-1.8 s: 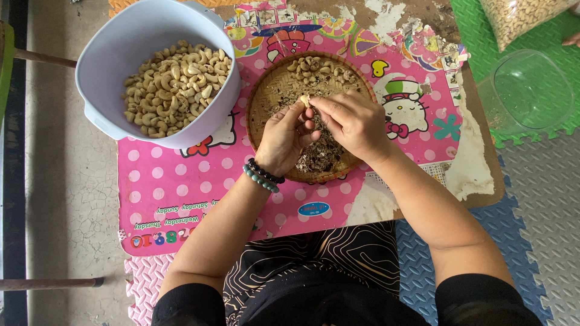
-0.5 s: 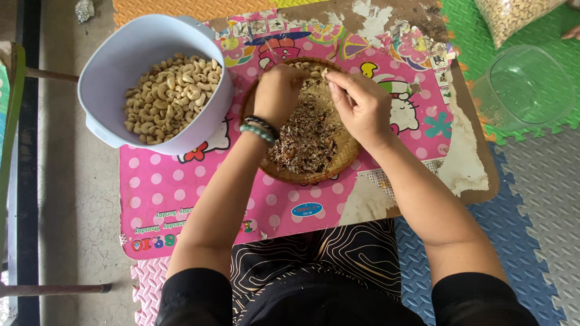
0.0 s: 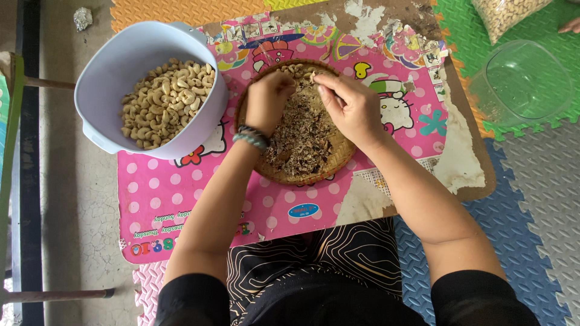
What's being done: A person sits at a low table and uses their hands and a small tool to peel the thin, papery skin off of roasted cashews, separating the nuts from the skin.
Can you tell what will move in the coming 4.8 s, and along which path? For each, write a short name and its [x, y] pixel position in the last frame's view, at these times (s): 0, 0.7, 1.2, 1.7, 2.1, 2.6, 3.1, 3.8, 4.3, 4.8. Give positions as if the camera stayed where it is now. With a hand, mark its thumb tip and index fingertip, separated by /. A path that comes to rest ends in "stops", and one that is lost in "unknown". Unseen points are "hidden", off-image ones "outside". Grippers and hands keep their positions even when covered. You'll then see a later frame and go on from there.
small peeling knife: [314, 80] [294, 102] [294, 102] [296, 97] [296, 100] [293, 101] [292, 102] [296, 98] stops
left hand: [294, 87]/[294, 80] [286, 104]/[288, 95] [288, 105]/[290, 97] [286, 105]/[288, 95] [288, 107]/[286, 93] [291, 108]/[286, 89] [291, 110]/[287, 91] [288, 108]/[289, 91] stops
right hand: [325, 83]/[315, 76] [299, 103]/[290, 101] [298, 103]/[291, 101] [302, 100]/[293, 95] [299, 103]/[293, 97] [299, 103]/[290, 98] [301, 107]/[290, 101] [301, 103]/[292, 91] [299, 105]/[289, 92] [301, 102]/[292, 96]

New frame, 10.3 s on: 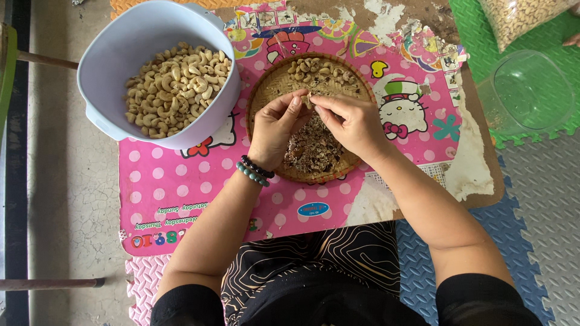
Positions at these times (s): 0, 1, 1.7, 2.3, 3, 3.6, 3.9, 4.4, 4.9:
right hand: [319, 102]/[309, 94] [314, 113]/[305, 102] [322, 102]/[313, 93] [317, 106]/[310, 99] [321, 107]/[309, 100] [322, 102]/[313, 92] [320, 106]/[314, 95] [319, 105]/[309, 99] [324, 101]/[317, 91]

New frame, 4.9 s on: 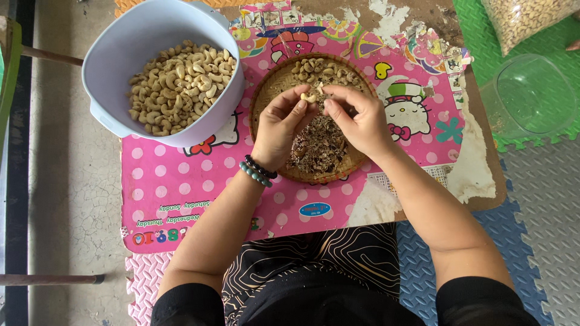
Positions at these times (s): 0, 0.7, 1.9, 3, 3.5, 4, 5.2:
small peeling knife: [323, 92] [317, 95] [328, 85] [371, 55] [325, 92] [318, 101] [316, 103]
left hand: [304, 101]/[306, 86] [314, 108]/[307, 97] [317, 106]/[311, 101] [346, 73]/[353, 70] [310, 96]/[312, 85] [307, 100]/[307, 86] [305, 103]/[306, 93]
right hand: [327, 101]/[321, 91] [327, 102]/[316, 92] [339, 88]/[329, 80] [374, 66]/[373, 53] [329, 97]/[323, 89] [325, 103]/[315, 98] [325, 105]/[315, 102]

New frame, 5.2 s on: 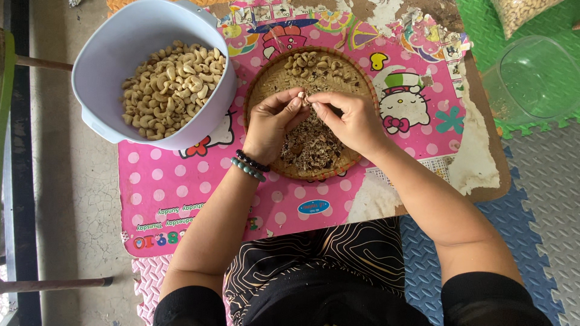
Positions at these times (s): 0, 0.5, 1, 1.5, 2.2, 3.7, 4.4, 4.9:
small peeling knife: [309, 99] [311, 97] [307, 99] [313, 81] [315, 91] [316, 98] [325, 83] [317, 95]
cashew nut: [302, 96] [301, 97] [300, 96] [298, 93] [310, 102] stops
left hand: [299, 99]/[300, 89] [299, 99]/[300, 89] [299, 99]/[300, 89] [296, 97]/[295, 82] [311, 106]/[301, 78] [310, 108]/[307, 101] [305, 103]/[307, 95] [310, 105]/[314, 101]
right hand: [318, 101]/[308, 99] [318, 97]/[308, 91] [316, 104]/[309, 101] [322, 94]/[308, 79] [317, 98]/[312, 90] [316, 101]/[315, 99] [326, 86]/[324, 83] [317, 98]/[316, 92]

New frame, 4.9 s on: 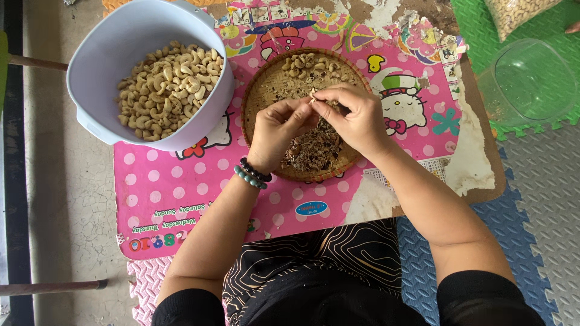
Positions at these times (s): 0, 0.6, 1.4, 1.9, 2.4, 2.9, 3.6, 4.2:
cashew nut: [311, 101] [311, 99] [302, 95] stops
left hand: [308, 106]/[311, 102] [308, 106]/[312, 99] [298, 102]/[301, 90] stops

